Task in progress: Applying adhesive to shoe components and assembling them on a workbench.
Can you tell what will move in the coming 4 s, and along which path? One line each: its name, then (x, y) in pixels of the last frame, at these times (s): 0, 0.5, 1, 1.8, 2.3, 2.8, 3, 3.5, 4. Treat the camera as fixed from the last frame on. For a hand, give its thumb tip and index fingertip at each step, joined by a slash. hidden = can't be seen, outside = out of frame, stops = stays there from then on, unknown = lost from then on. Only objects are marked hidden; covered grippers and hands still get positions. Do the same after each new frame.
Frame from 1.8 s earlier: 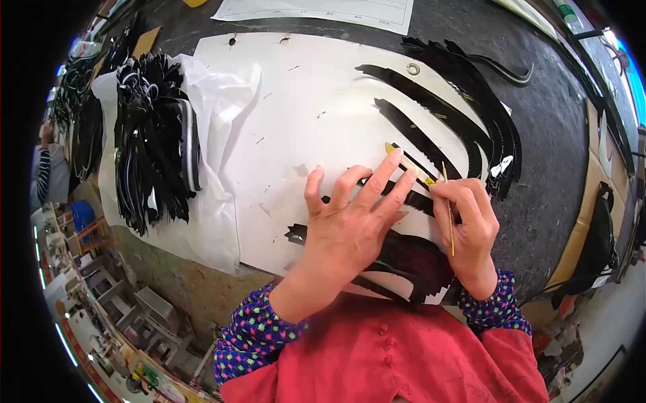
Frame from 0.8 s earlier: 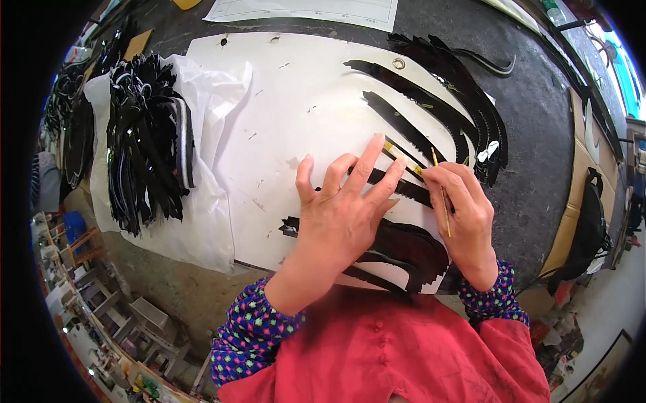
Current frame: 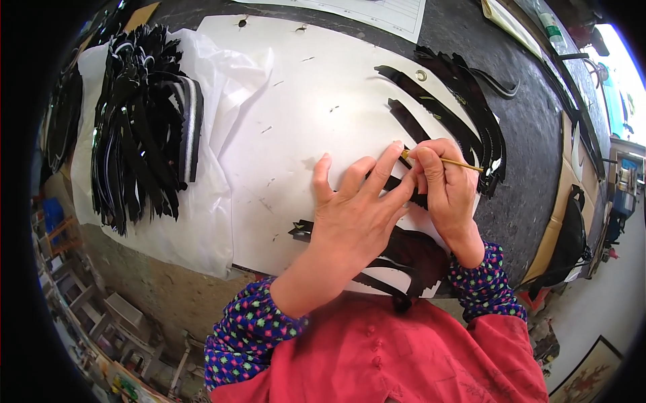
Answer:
thin gold marking pen: (447, 161) (449, 161) (433, 188) (430, 201) (415, 207) stops
narrow yellow and black template: (411, 161) (409, 159) (411, 158) (406, 162) (384, 178) stops
glossy black shoe strip: (418, 198) (418, 198) (418, 198) (418, 198) (391, 182) stops
left hand: (397, 205)/(406, 180) (396, 206)/(411, 173) (388, 198)/(409, 166) (368, 218)/(372, 181) (367, 223)/(367, 186) (368, 224)/(366, 186) (368, 222)/(366, 186) (362, 215)/(366, 189) (354, 217)/(370, 181)
right hand: (419, 149)/(413, 153) (425, 149)/(417, 152) (420, 177)/(423, 165) (420, 180)/(420, 171) (399, 196)/(403, 184) (400, 198)/(400, 186) stops

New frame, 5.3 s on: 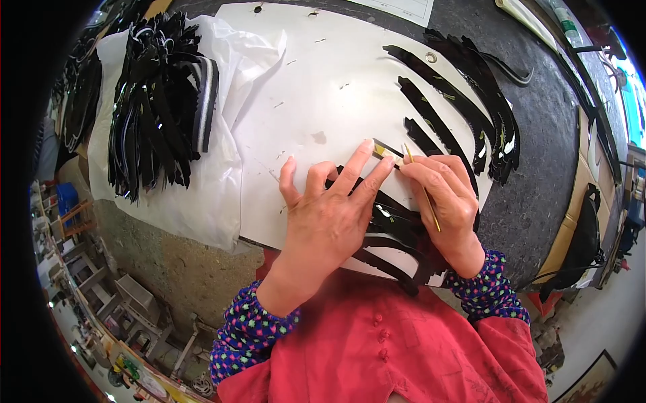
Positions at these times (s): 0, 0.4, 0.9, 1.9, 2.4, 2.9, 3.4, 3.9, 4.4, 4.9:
thin gold marking pen: (423, 188) (424, 188) (425, 187) (430, 158) (455, 156) (423, 173) (422, 172) (447, 152) (445, 210) (391, 198)
narrow yellow and black template: (396, 159) (395, 157) (394, 157) (394, 154) (403, 159) (395, 147) (395, 149) (421, 134) (397, 169) (370, 171)
glossy black shoe strip: (400, 165) (399, 165) (400, 166) (395, 158) (414, 172) (403, 162) (396, 158) (426, 142) (435, 155) (435, 155)
glossy black shoe strip: hidden hidden hidden hidden hidden (386, 200) (383, 203) (396, 195) (386, 192) (375, 185)
left hand: (362, 193)/(386, 161) (361, 193)/(389, 159) (363, 194)/(388, 161) (367, 198)/(389, 163) (368, 195)/(386, 159) (349, 213)/(361, 188) (350, 191)/(350, 161) (365, 150)/(365, 140) (356, 205)/(358, 176) (353, 208)/(358, 184)
right hand: (413, 178)/(408, 164) (414, 177)/(409, 163) (415, 176)/(410, 162) (400, 151)/(396, 150) (410, 150)/(404, 151) (413, 158)/(410, 145) (405, 158)/(406, 148) (425, 143)/(432, 135) (409, 182)/(411, 171) (381, 184)/(380, 175)

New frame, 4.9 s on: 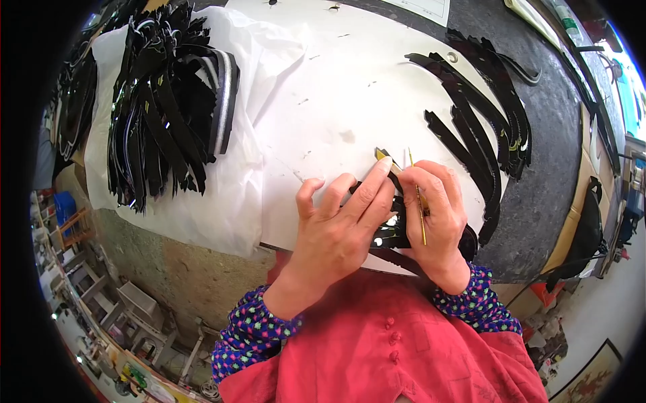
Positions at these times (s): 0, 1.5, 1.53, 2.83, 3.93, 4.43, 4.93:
thin gold marking pen: (417, 196) (415, 207) (414, 206) (419, 208) (442, 164) (437, 168) (420, 192)
left hand: (378, 208)/(382, 183) (375, 203)/(383, 174) (375, 203)/(384, 174) (374, 202)/(389, 177) (377, 202)/(394, 172) (380, 201)/(391, 176) (373, 196)/(387, 167)
right hand: (406, 183)/(407, 174) (404, 189)/(401, 182) (404, 189)/(402, 182) (409, 193)/(404, 184) (419, 155)/(404, 161) (407, 157)/(400, 162) (403, 180)/(408, 170)

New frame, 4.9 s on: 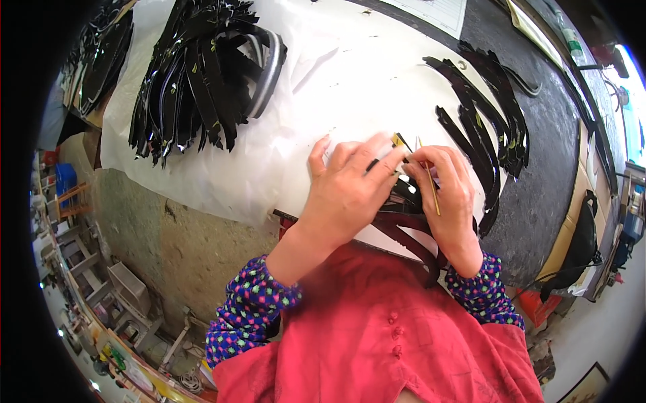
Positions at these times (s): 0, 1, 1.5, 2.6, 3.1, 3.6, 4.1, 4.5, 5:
thin gold marking pen: (429, 178) (453, 158) (468, 175) (445, 170) (441, 181) stops
narrow yellow and black template: (406, 151) (439, 131) (439, 140) (421, 146) stops
glossy black shoe strip: (410, 161) (438, 152) (439, 122) stops
glossy black shoe strip: hidden (411, 181) (403, 180) (424, 158) stops
left hand: (386, 180)/(401, 153) (420, 190)/(432, 163) (419, 212)/(423, 174) (378, 175)/(409, 152) (379, 172)/(407, 153) (376, 170)/(409, 145) stops
right hand: (414, 167)/(420, 157) (444, 140)/(450, 134) (451, 149)/(457, 143) (430, 156)/(436, 148) (429, 174)/(431, 158) (429, 167)/(433, 155) stops

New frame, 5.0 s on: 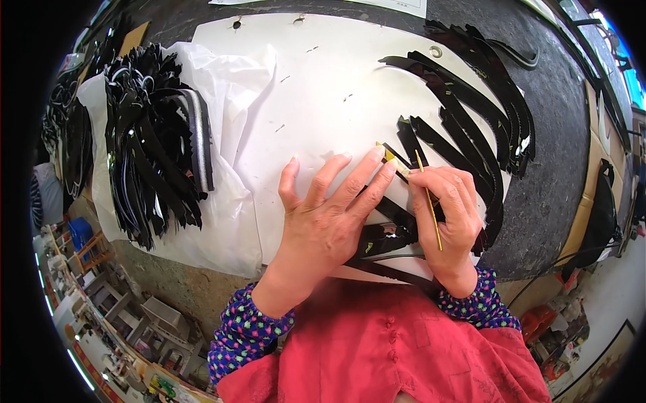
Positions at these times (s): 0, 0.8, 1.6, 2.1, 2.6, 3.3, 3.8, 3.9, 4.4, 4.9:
thin gold marking pen: (428, 199) (430, 199) (454, 162) (439, 158) (455, 159) (449, 173) (457, 167) (465, 169) (426, 203) (415, 214)
narrow yellow and black template: (400, 165) (400, 166) (405, 162) (400, 156) (404, 158) (417, 140) (423, 137) (432, 136) (388, 176) (385, 176)
glossy black shoe strip: (405, 175) (405, 178) (412, 182) (403, 176) (409, 180) (424, 156) (434, 167) stops
glossy black shoe strip: (395, 212) (395, 212) (395, 212) (395, 212) (395, 212) (395, 212) (406, 203) (404, 201) (391, 200) (382, 192)
left hand: (361, 201)/(388, 168) (357, 199)/(387, 166) (366, 191)/(389, 162) (369, 191)/(391, 161) (371, 189)/(392, 161) (381, 233)/(388, 203) (392, 236)/(387, 201) (392, 238)/(385, 201) (395, 250)/(375, 196) (396, 247)/(373, 191)
right hand: (417, 185)/(416, 175) (418, 184)/(416, 174) (428, 157)/(417, 150) (407, 150)/(402, 147) (416, 152)/(411, 149) (436, 159)/(436, 151) (446, 147)/(447, 140) (451, 150)/(451, 144) (412, 189)/(407, 181) (404, 205)/(398, 191)

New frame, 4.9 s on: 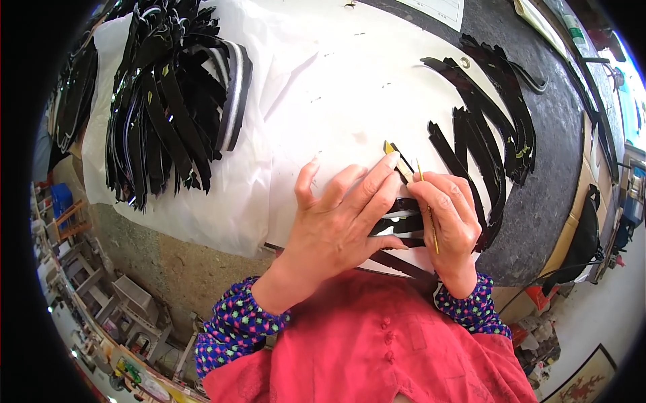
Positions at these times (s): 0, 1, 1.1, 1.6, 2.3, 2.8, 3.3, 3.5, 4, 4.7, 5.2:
thin gold marking pen: (428, 207) (426, 207) (426, 207) (427, 209) (429, 213) (428, 214) (457, 204) (455, 172) (447, 169) (452, 180) (458, 177)
narrow yellow and black template: (403, 167) (400, 164) (400, 164) (402, 167) (402, 167) (402, 166) (410, 177) (410, 172) (405, 162) (413, 175) (444, 139)
glossy black shoe strip: (407, 178) (404, 174) (404, 174) (406, 179) (408, 182) (408, 182) (416, 192) (417, 188) (409, 173) (420, 189) (422, 181)
left hand: (405, 238)/(389, 180) (403, 238)/(391, 170) (403, 238)/(391, 170) (397, 237)/(394, 171) (390, 235)/(399, 174) (391, 233)/(400, 174) (392, 232)/(399, 173) (394, 232)/(402, 173) (399, 233)/(402, 176) (395, 232)/(407, 173) (368, 230)/(384, 207)
right hand: (416, 198)/(416, 182) (414, 201)/(412, 181) (414, 201)/(412, 181) (417, 202)/(416, 184) (419, 200)/(419, 187) (421, 199)/(416, 189) (432, 187)/(431, 177) (429, 162)/(417, 156) (413, 157)/(407, 154) (427, 164)/(428, 155) (454, 162)/(451, 147)

